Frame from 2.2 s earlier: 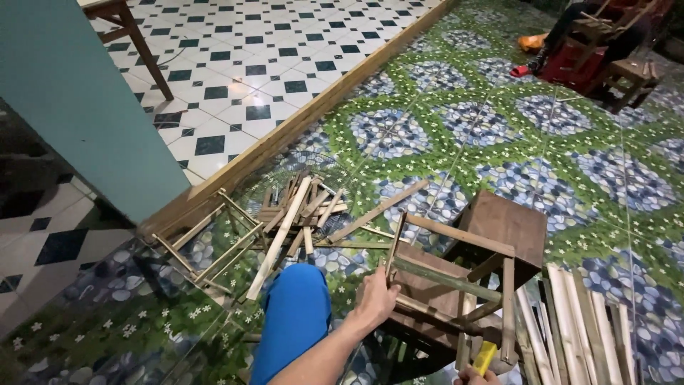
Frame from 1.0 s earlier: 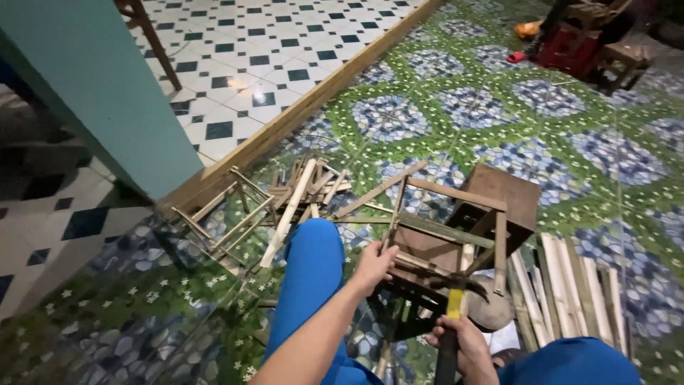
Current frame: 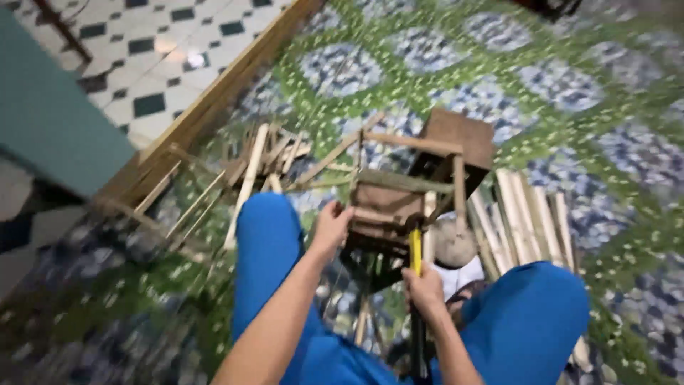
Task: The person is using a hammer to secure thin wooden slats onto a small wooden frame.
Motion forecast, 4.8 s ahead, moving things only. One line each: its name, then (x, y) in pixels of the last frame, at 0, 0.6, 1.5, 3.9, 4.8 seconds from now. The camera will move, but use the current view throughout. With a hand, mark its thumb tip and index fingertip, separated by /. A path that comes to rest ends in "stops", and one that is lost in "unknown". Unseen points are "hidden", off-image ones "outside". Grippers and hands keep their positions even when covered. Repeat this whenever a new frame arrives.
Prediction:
yellow-handled claw hammer: (416, 265) (435, 272) (441, 267) (445, 281) (435, 274)
small wooden slat frame with green bamboo crossbar: (407, 186) (399, 194) (406, 190) (406, 205) (400, 197)
left hand: (350, 208)/(344, 205) (358, 214)/(345, 205) (353, 209)/(352, 205) (357, 223)/(355, 218) (360, 212)/(355, 211)
right hand: (407, 272)/(409, 279) (425, 274)/(424, 282) (430, 271)/(428, 279) (435, 288)/(438, 296) (425, 274)/(424, 277)

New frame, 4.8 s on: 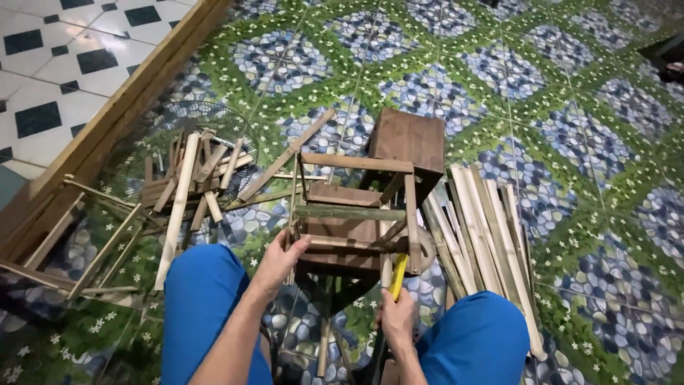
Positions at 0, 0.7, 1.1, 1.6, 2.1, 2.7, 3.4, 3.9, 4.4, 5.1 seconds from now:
yellow-handled claw hammer: (395, 291) (447, 283) (434, 277) (427, 265) (438, 268) (438, 271) (448, 273) (451, 225) (432, 211) (478, 286)
left hand: (306, 240)/(302, 234) (304, 240)/(284, 211) (302, 241)/(284, 211) (306, 241)/(287, 210) (306, 242)/(288, 211) (306, 242)/(288, 212) (311, 244)/(290, 209) (307, 243)/(289, 208) (308, 244)/(290, 208) (307, 244)/(296, 209)
right hand: (386, 292)/(385, 295) (432, 294)/(431, 297) (420, 285)/(420, 291) (415, 278)/(417, 279) (426, 278)/(424, 289) (424, 279)/(423, 287) (436, 284)/(434, 286) (442, 232)/(441, 246) (423, 211)/(426, 224) (468, 286)/(468, 288)

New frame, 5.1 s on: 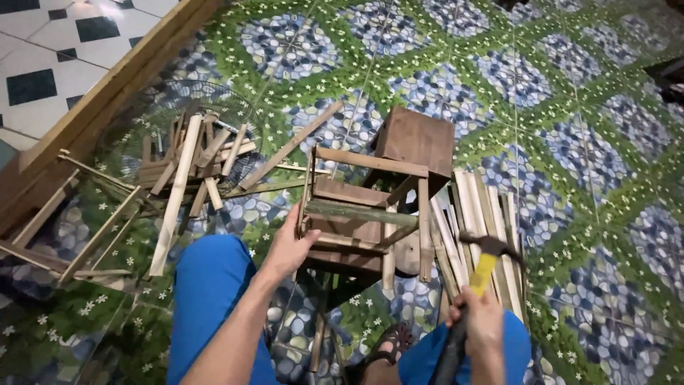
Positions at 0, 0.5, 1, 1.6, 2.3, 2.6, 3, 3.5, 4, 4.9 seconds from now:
yellow-handled claw hammer: (477, 289) (404, 287) (407, 290) (358, 301) (336, 295) (336, 295) (352, 300) (378, 299) (387, 284) (320, 267)
left hand: (314, 235)/(304, 198) (313, 233)/(302, 199) (315, 234)/(301, 203) (289, 260)/(285, 238) (293, 258)/(297, 254) (291, 258)/(296, 255) (303, 250)/(302, 250) (302, 247)/(300, 242) (301, 245)/(297, 239) (289, 247)/(294, 243)
right hand: (467, 288)/(466, 291) (397, 290)/(396, 295) (398, 292)/(398, 297) (352, 305)/(351, 309) (330, 298)/(328, 300) (330, 297)/(330, 301) (345, 306)/(343, 309) (371, 308)/(369, 306) (383, 296)/(387, 287) (322, 283)/(319, 266)

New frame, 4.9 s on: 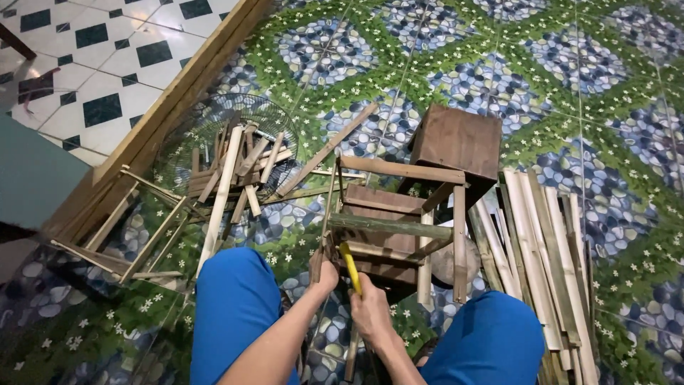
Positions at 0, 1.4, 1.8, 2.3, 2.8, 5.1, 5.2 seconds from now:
yellow-handled claw hammer: (355, 279) (435, 298) (436, 299) (427, 303) (412, 318) (522, 289) (534, 306)
small wooden slat frame with green bamboo crossbar: (393, 228) (405, 230) (404, 229) (396, 241) outside stops
left hand: (326, 256)/(332, 251) (338, 254)/(336, 247) (337, 250)/(334, 245) (329, 260)/(321, 250) (319, 239)/(327, 231) unknown
right hand: (357, 296)/(354, 278) (431, 309)/(438, 296) (431, 311)/(436, 296) (424, 316)/(430, 304) (407, 331)/(406, 326) (505, 310)/(499, 306) (511, 317)/(509, 302)

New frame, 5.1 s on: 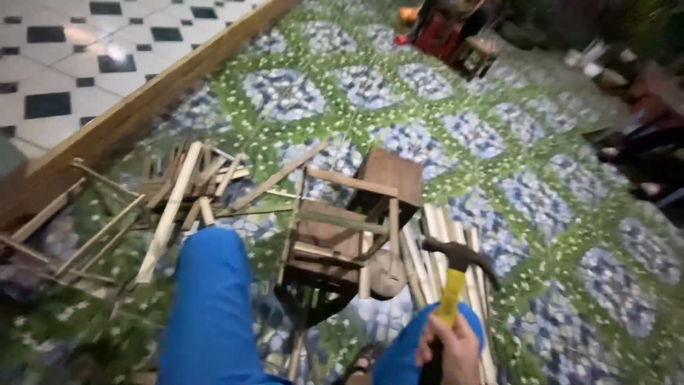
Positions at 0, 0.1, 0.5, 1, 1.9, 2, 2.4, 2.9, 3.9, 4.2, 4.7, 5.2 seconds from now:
yellow-handled claw hammer: (447, 310) (456, 325) (438, 267) (421, 244) (443, 256) (454, 265) (428, 268) stops
small wooden slat frame with green bamboo crossbar: (343, 225) (343, 225) (343, 225) (378, 188) (355, 196) (360, 190) (375, 188) (371, 192) (361, 194) (369, 193) (384, 184) (385, 180)
right hand: (436, 329)/(431, 328) (441, 336)/(438, 324) (432, 274)/(429, 270) (416, 255)/(416, 239) (438, 262)/(433, 260) (449, 266)/(440, 261) (429, 265)/(418, 264) (431, 262)/(420, 260) (431, 267)/(421, 267) (426, 264)/(417, 263) stops

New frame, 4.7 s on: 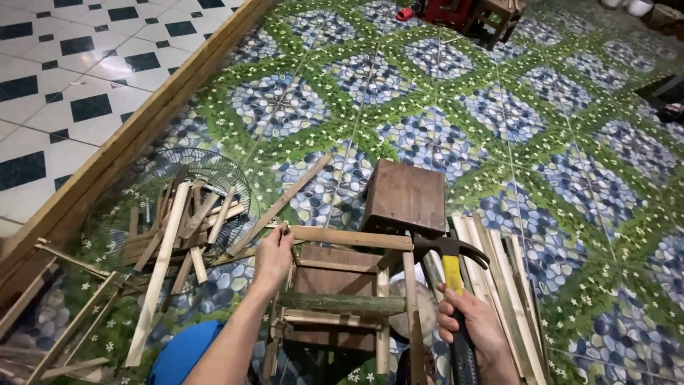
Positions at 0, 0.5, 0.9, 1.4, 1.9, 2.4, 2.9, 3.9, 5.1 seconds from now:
yellow-handled claw hammer: (454, 292) (457, 293) (453, 293) (455, 292) (455, 293) (453, 292) (455, 292) (436, 288) (454, 289)
right hand: (451, 291)/(439, 284) (453, 290)/(440, 284) (451, 290)/(438, 284) (454, 289)/(439, 283) (455, 289)/(440, 284) (453, 290)/(439, 283) (454, 289)/(439, 283) (429, 295)/(426, 287) (455, 286)/(441, 281)

